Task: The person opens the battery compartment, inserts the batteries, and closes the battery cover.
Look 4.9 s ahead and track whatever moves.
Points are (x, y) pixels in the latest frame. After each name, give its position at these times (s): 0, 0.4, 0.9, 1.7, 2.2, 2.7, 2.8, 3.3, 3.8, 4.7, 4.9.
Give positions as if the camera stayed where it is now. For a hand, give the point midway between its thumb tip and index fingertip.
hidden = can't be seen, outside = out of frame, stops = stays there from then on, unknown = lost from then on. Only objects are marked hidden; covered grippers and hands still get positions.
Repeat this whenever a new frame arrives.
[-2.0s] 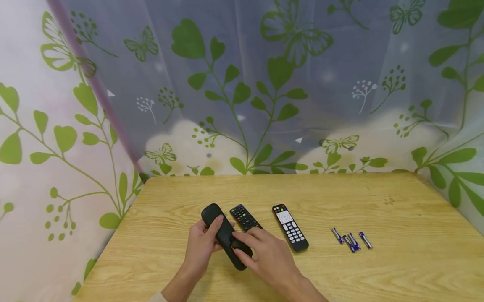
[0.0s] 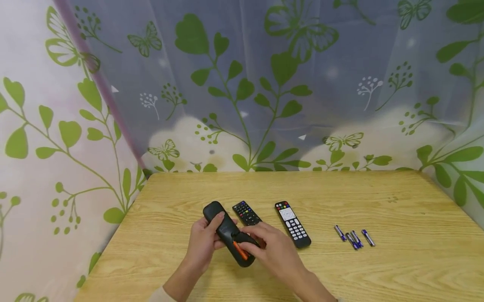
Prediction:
rounded black remote control: (228, 234) (230, 234) (230, 235) (231, 238) (231, 239) (228, 234) (228, 232) (226, 228) (224, 229) (221, 225) (222, 226)
rounded black battery cover: (247, 241) (242, 244) (242, 243) (242, 248) (241, 250) (239, 251) (239, 250) (238, 246) (237, 247) (234, 241) (234, 242)
right hand: (240, 235) (240, 231) (240, 230) (238, 237) (237, 240) (241, 233) (241, 236) (236, 238) (235, 238) (230, 233) (231, 233)

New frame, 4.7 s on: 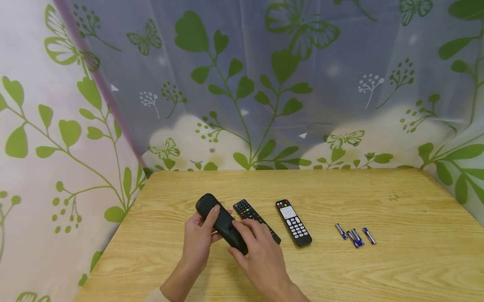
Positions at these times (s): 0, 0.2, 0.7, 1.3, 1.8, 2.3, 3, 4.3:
rounded black remote control: (222, 224) (223, 225) (227, 222) (227, 218) (225, 215) (222, 215) (222, 215) (218, 215)
right hand: (231, 232) (232, 232) (235, 229) (231, 224) (231, 220) (230, 219) (229, 217) (220, 228)

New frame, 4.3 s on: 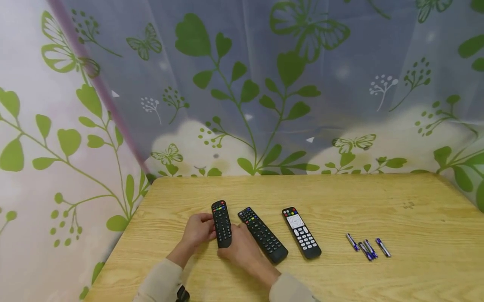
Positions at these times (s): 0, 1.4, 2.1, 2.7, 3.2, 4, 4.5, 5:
long rectangular black remote control: (262, 235) (262, 235) (263, 234) (262, 232) (260, 230) (261, 228) stops
left hand: (217, 215) (209, 209) (239, 207) (244, 215) (247, 219) (248, 217) (249, 210) (249, 207)
right hand: (224, 238) (236, 231) (263, 224) (264, 234) (263, 238) (263, 233) (261, 225) (267, 217)

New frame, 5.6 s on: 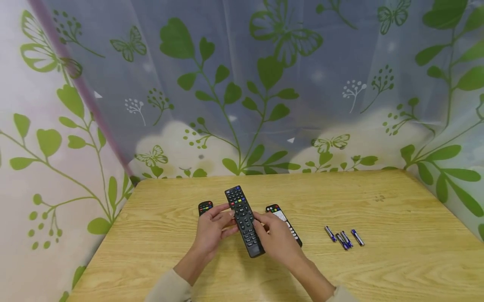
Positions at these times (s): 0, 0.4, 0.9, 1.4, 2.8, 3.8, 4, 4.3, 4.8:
rectangular black battery cover: hidden hidden hidden hidden (257, 249) (254, 241) stops
left hand: (233, 205) (234, 206) (238, 204) (240, 202) (241, 198) (241, 198) (242, 199) (243, 200) (236, 196)
right hand: (251, 213) (246, 221) (251, 221) (250, 223) (254, 228) (250, 229) stops

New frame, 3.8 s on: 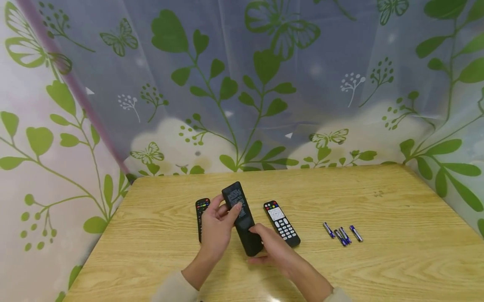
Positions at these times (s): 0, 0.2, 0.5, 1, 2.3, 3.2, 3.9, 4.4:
rectangular black battery cover: (251, 239) (251, 240) (252, 240) (251, 238) (249, 235) (259, 226) (328, 201) (364, 207)
left hand: (237, 195) (238, 196) (240, 198) (233, 194) (226, 197) stops
right hand: (247, 226) (245, 226) (245, 226) (246, 225) (243, 229) (255, 219) (320, 198) (355, 201)

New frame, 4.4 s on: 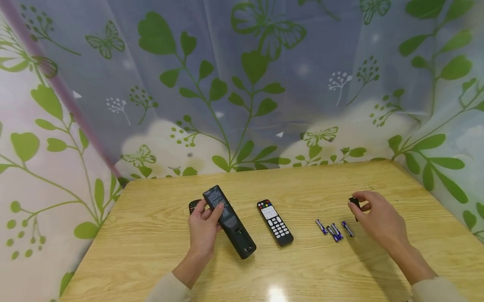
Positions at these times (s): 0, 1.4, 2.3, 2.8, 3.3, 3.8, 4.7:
rectangular black battery cover: (354, 203) (368, 215) (370, 221) stops
blue and silver battery: (321, 226) (321, 226) (321, 226) (319, 226) (321, 227) (323, 223) (294, 228)
right hand: (345, 198) (355, 206) (317, 223) (318, 232) (319, 233) (320, 227) (292, 228)

